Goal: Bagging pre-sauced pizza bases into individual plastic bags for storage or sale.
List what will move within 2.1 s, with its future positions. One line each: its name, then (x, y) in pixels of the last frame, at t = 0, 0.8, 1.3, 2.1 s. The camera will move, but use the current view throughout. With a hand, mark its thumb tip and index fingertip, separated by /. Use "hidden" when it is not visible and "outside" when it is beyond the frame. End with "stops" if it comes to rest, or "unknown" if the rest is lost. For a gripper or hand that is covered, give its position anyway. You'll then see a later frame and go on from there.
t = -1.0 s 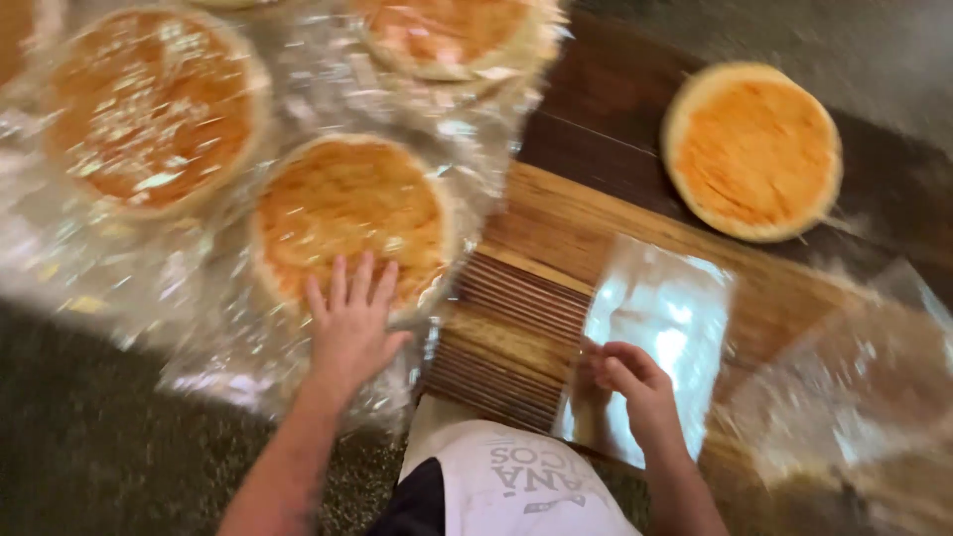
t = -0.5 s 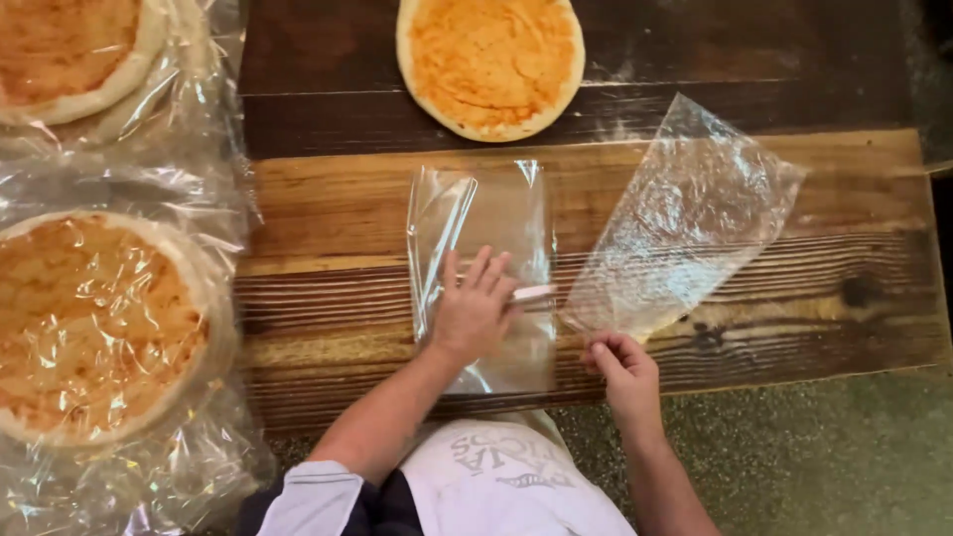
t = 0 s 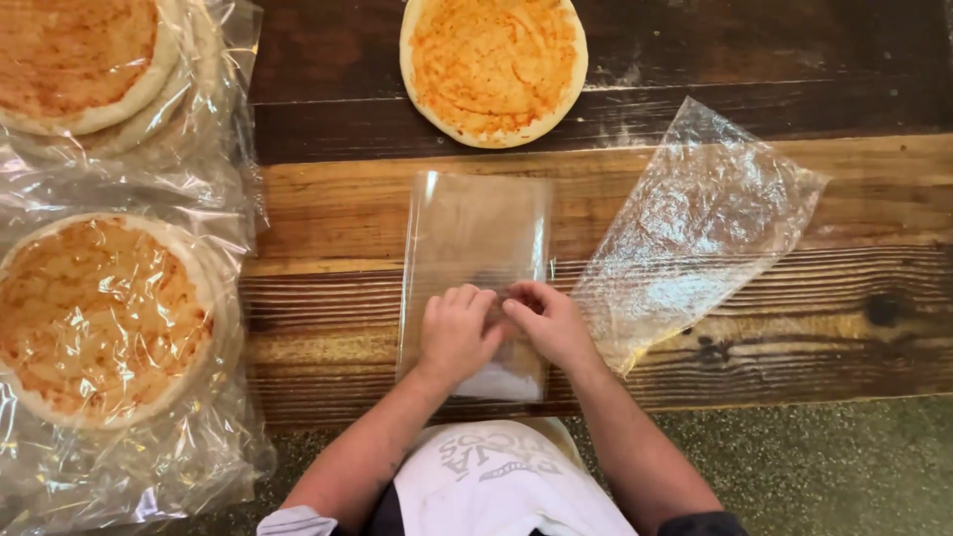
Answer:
smooth folded clear plastic bag: (476, 283) (470, 281) (452, 285) (409, 299)
left hand: (503, 324)/(495, 309) (479, 305)/(470, 293) (452, 312)/(449, 303) (294, 306)/(289, 319)
right hand: (505, 306)/(511, 289) (453, 329)/(467, 340) (431, 318)/(445, 339) (369, 346)/(370, 298)

